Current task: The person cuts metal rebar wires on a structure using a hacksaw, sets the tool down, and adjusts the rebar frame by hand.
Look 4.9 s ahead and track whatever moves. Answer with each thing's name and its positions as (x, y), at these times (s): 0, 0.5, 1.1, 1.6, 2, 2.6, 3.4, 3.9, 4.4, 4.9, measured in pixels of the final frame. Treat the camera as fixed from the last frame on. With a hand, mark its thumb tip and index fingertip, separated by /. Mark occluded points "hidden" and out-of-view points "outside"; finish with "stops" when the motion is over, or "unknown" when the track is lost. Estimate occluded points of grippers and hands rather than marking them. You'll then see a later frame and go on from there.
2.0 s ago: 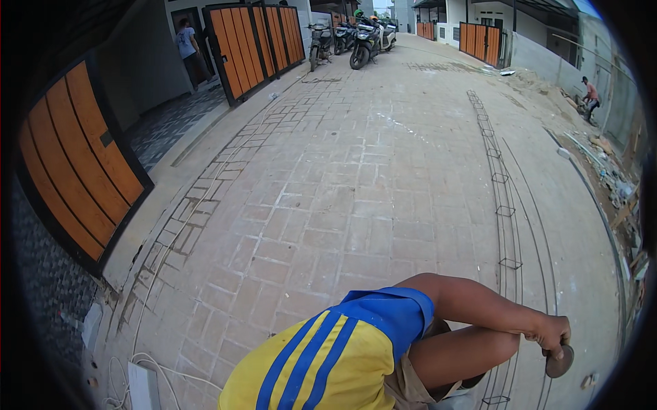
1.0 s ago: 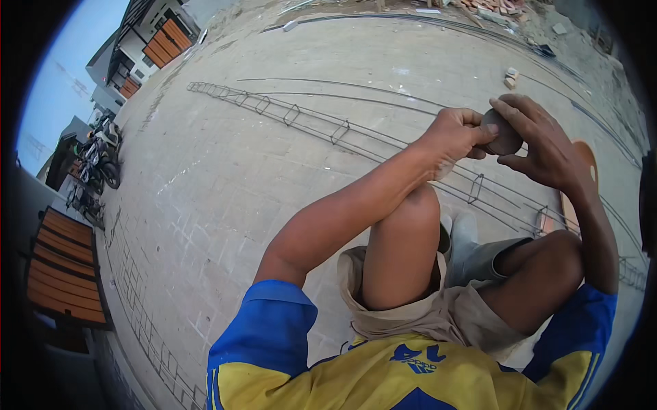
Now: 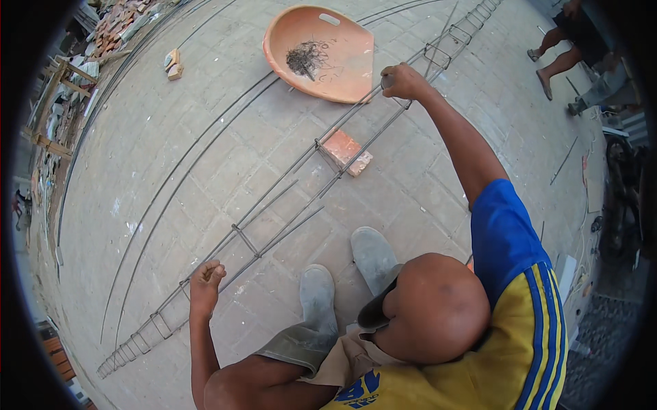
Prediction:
round dark grey disc: (386, 82) (365, 78) stops
orange hacksaw with grey handle: hidden hidden (490, 247) (490, 247) (490, 247) (498, 245) (560, 264) (579, 231) (543, 227) (510, 216)
left hand: (221, 265)/(221, 263) (263, 207)/(258, 199) (265, 194)/(261, 188) (284, 216)/(280, 207) (276, 211)/(271, 206) (283, 196)/(281, 201) (280, 188)/(278, 194) (291, 199)/(288, 205) (295, 208)/(292, 213) (294, 212)/(291, 217)
right hand: (386, 89)/(386, 73) (371, 83)/(366, 67) (431, 107)/(423, 84) (471, 313)/(480, 302) (444, 296)/(454, 287) (473, 278)/(479, 277) (538, 317)/(533, 316) (534, 338)/(536, 335) (515, 337)/(516, 332) (499, 329)/(499, 325)

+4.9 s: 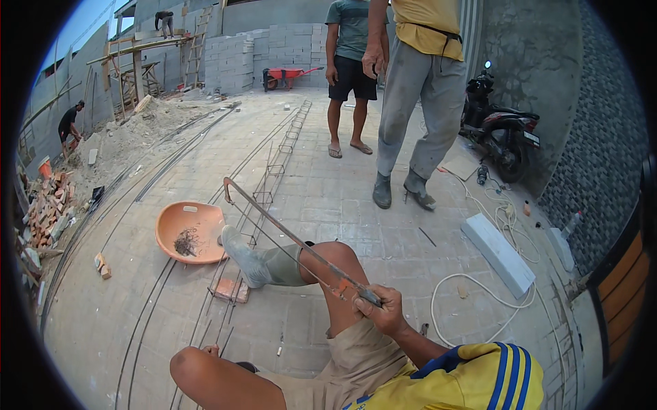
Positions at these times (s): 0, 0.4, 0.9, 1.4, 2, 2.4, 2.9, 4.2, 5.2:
orange hacksaw with grey handle: (297, 243) (294, 239) (301, 241) (275, 264) (239, 316) (228, 306) (232, 319) (235, 320) (198, 299)
left hand: (226, 351)/(227, 357) (226, 351)/(227, 357) (217, 337)/(216, 343) (202, 338)/(201, 338) (199, 329)/(203, 332) (200, 317)/(204, 323) (202, 317)/(206, 323) (201, 315)/(205, 325) (204, 315)/(205, 318)
right hand: (357, 298)/(358, 297) (358, 298)/(359, 299) (350, 291)/(349, 293) (318, 296)/(319, 300) (277, 333)/(277, 329) (268, 324)/(268, 322) (274, 331)/(274, 328) (276, 332)/(280, 331) (230, 317)/(233, 319)

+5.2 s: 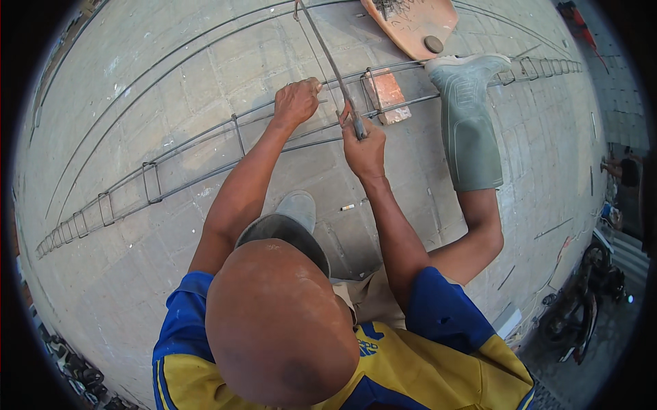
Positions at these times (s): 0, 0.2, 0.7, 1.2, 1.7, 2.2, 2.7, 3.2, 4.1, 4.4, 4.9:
orange hacksaw with grey handle: (331, 64) (341, 117) (339, 111) (333, 96) (330, 81) (323, 76) (326, 76) (326, 76) (330, 58) (358, 149) (357, 141)
left hand: (314, 84)/(310, 86) (307, 87)/(303, 91) (306, 91)/(301, 94) (306, 91)/(300, 94) (305, 89)/(298, 93) (304, 87)/(295, 93) (303, 87)/(296, 93) (304, 88)/(298, 93) (312, 84)/(304, 87) (304, 89)/(295, 91) (303, 89)/(293, 93)
right hand: (347, 130)/(347, 133) (371, 188)/(364, 187) (367, 178)/(361, 176) (361, 161)/(357, 166) (358, 146)/(358, 157) (351, 143)/(350, 148) (352, 141)/(351, 148) (353, 142)/(353, 150) (344, 109)/(347, 122) (380, 214)/(372, 203) (376, 203)/(370, 195)

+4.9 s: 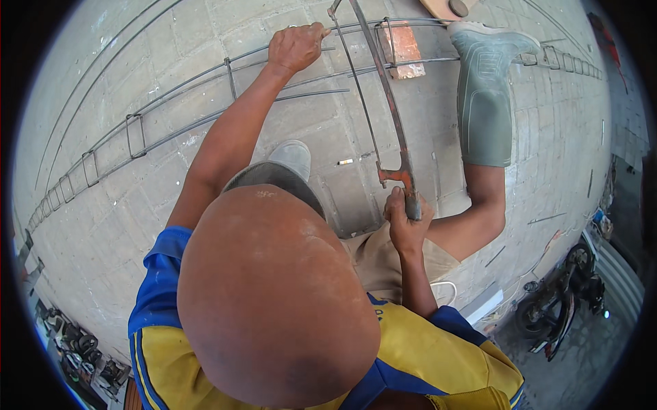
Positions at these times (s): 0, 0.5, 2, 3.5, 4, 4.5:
orange hacksaw with grey handle: (379, 94) (377, 106) (372, 86) (366, 74) (367, 65) (365, 59)
right hand: (390, 164)/(384, 154) (392, 171)/(385, 161) (386, 152)/(381, 147) (380, 141)/(377, 141) (382, 134)/(379, 136) (377, 131)/(373, 134)

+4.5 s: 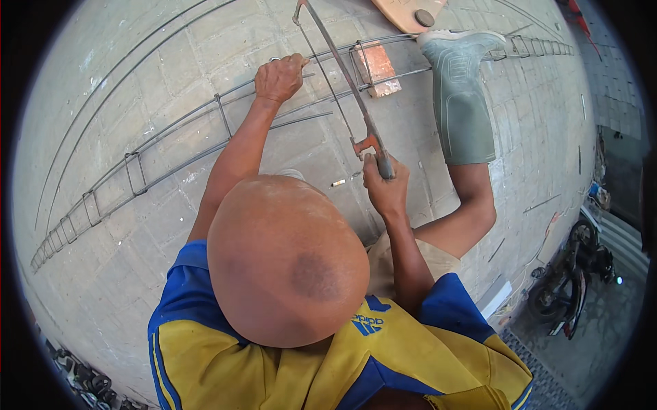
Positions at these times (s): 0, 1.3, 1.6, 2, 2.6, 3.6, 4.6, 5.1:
orange hacksaw with grey handle: (344, 82) (330, 25) (355, 105) (331, 57) (359, 108) (352, 98) (346, 82) (340, 71)
right hand: (364, 150)/(360, 153) (350, 89)/(352, 102) (380, 175)/(372, 168) (357, 118)/(359, 133) (380, 173)/(375, 163) (372, 160)/(368, 162) (365, 146)/(360, 150) (365, 135)/(364, 142)

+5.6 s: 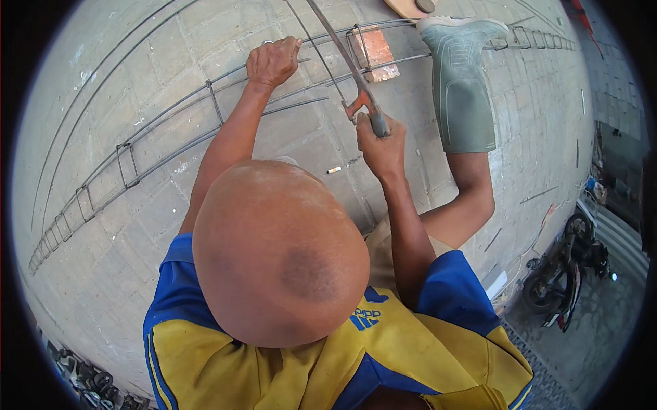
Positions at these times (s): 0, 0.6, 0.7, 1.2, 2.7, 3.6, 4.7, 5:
orange hacksaw with grey handle: (334, 48) (357, 89) (350, 77) (355, 85) (353, 98) (338, 53) (349, 90) (340, 34)
right hand: (363, 114)/(362, 120) (377, 156)/(371, 161) (373, 147)/(367, 152) (374, 145)/(369, 151) (372, 159)/(366, 156) (362, 123)/(357, 126) (370, 151)/(368, 160) (365, 109)/(365, 125)

